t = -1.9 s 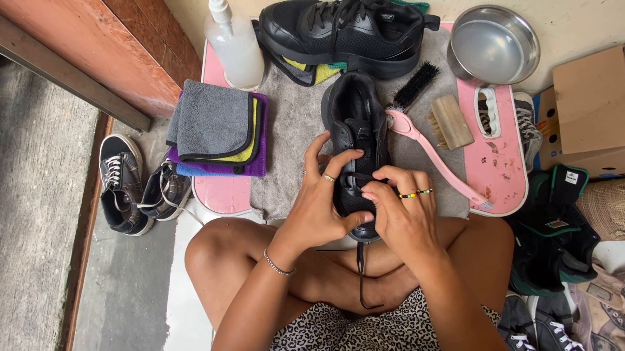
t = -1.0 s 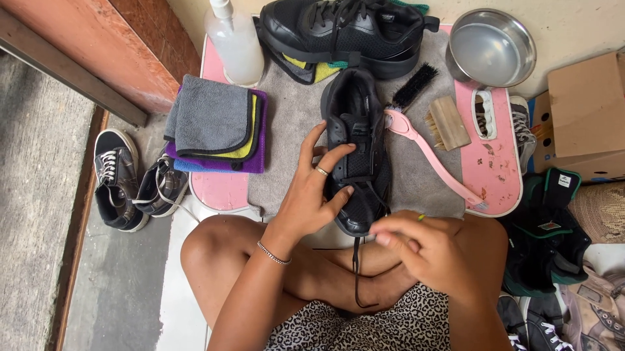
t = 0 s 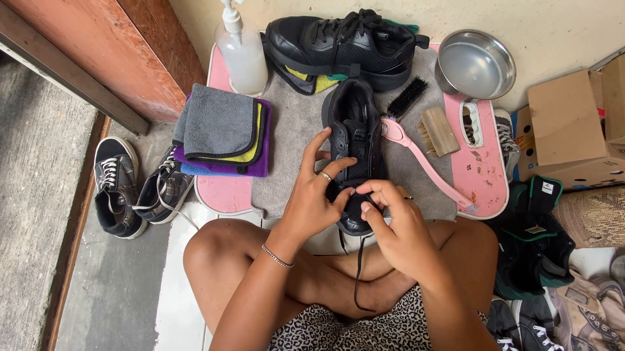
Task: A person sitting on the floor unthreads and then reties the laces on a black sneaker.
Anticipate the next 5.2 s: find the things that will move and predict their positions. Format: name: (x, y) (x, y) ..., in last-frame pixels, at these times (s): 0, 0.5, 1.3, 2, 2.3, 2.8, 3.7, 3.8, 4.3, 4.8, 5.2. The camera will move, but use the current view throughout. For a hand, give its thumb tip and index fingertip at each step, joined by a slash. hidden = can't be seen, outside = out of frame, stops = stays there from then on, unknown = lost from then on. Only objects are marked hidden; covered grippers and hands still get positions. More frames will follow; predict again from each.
black shoelace: (359, 229) (363, 268) (349, 236) (351, 235) (351, 229) (351, 228) (350, 220) (348, 220) (344, 221) (338, 232) (340, 237)
left hand: (349, 189)/(353, 161) (345, 196)/(356, 177) (351, 186)/(346, 184) (348, 182)/(342, 183) (353, 183)/(345, 181) (355, 185)/(356, 181) (350, 209)/(366, 175) (348, 206)/(365, 175) (346, 209)/(362, 181) (353, 214)/(364, 188) (358, 225)/(369, 189)
right hand: (365, 210)/(360, 191) (364, 254)/(354, 242) (367, 181)/(361, 179) (363, 180)/(360, 185) (373, 173)/(370, 177) (371, 172)/(376, 179) (377, 177)/(361, 165) (372, 179)/(356, 166) (363, 187)/(358, 178) (358, 187)/(353, 182) (358, 197)/(360, 187)

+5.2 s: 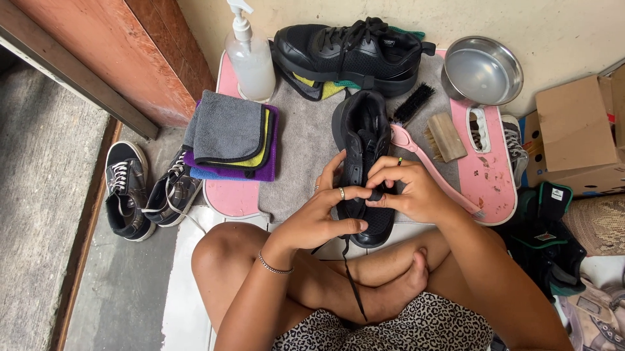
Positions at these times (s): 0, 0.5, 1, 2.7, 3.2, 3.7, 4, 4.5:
black sneaker: (363, 165) (359, 167) (361, 170) (399, 202) stops
black shoelace: (347, 242) (344, 233) (339, 251) outside outside (392, 38) (430, 112) (498, 50)
left hand: (366, 230)/(376, 194) (360, 222)/(364, 187) (365, 229)/(363, 167) (477, 86)/(501, 73) outside outside (370, 53)/(370, 56) (396, 119)/(416, 93)
right hand: (365, 202)/(367, 192) (368, 196)/(366, 191) (377, 174)/(370, 167) unknown

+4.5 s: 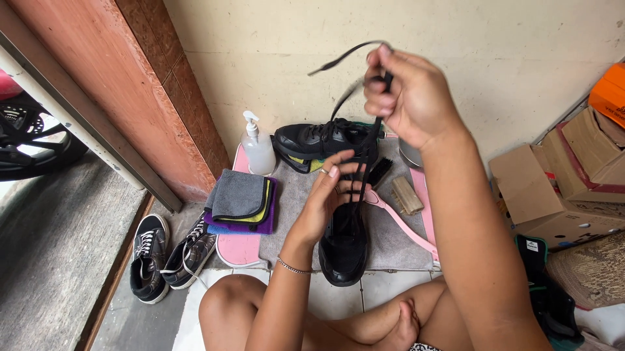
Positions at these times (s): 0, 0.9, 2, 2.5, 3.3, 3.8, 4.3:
black sneaker: (343, 230) (343, 230) (343, 230) (343, 230) (343, 230) (341, 213) (338, 210)
black shoelace: (374, 132) (372, 72) (329, 78) (347, 82) (353, 164) (351, 205) (346, 219)
left hand: (337, 171)/(354, 158) (383, 31)/(403, 50) outside outside (314, 176)/(315, 161) (341, 241)/(343, 234) (342, 248)/(329, 215)
right hand: (379, 50)/(372, 66) outside outside unknown

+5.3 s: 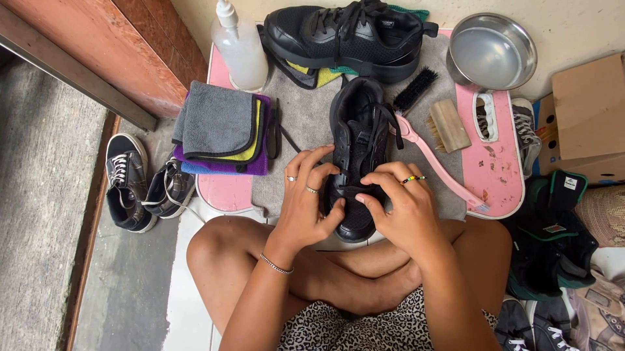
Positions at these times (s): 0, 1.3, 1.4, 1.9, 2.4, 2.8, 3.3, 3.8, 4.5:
black shoelace: (353, 177) (345, 178) (345, 177) (347, 177) (349, 172) (354, 169) (346, 183) stops
left hand: (343, 202)/(338, 174) (345, 191)/(342, 188) (344, 191)/(342, 188) (332, 185)/(344, 187) (342, 192)/(343, 184) (345, 189)/(344, 185) (338, 193)/(337, 180) (345, 199)/(330, 189) (335, 184)/(347, 176)
right hand: (363, 193)/(362, 183) (357, 176)/(353, 176) (357, 176)/(353, 176) (356, 179)/(353, 180) (357, 177)/(356, 180) (365, 172)/(360, 176) (358, 178)/(357, 176) (350, 194)/(376, 205) (347, 197)/(349, 191)

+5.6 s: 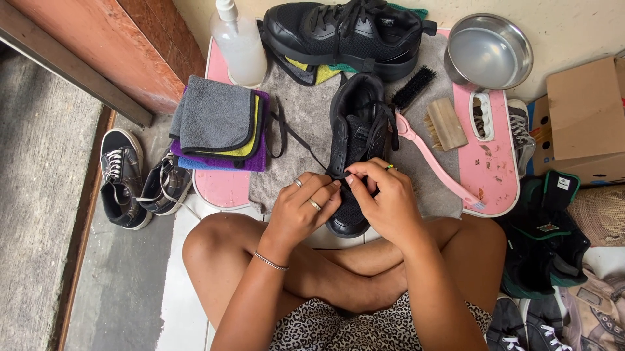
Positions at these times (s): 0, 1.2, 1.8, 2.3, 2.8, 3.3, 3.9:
black shoelace: (343, 178) (342, 181) (344, 188) (341, 183) (342, 178) (356, 175) (348, 178)
left hand: (343, 187)/(337, 193) (340, 191)/(330, 178) (345, 194)/(332, 184) (343, 191)/(331, 179) (333, 164)/(340, 168) (355, 167)/(353, 158) (353, 161)/(340, 157)
right hand: (353, 175)/(349, 171) (355, 187)/(354, 175) (357, 194)/(357, 199) (350, 190)/(349, 180) (345, 187)/(342, 184) (346, 192)/(344, 194) (342, 192)/(355, 185)

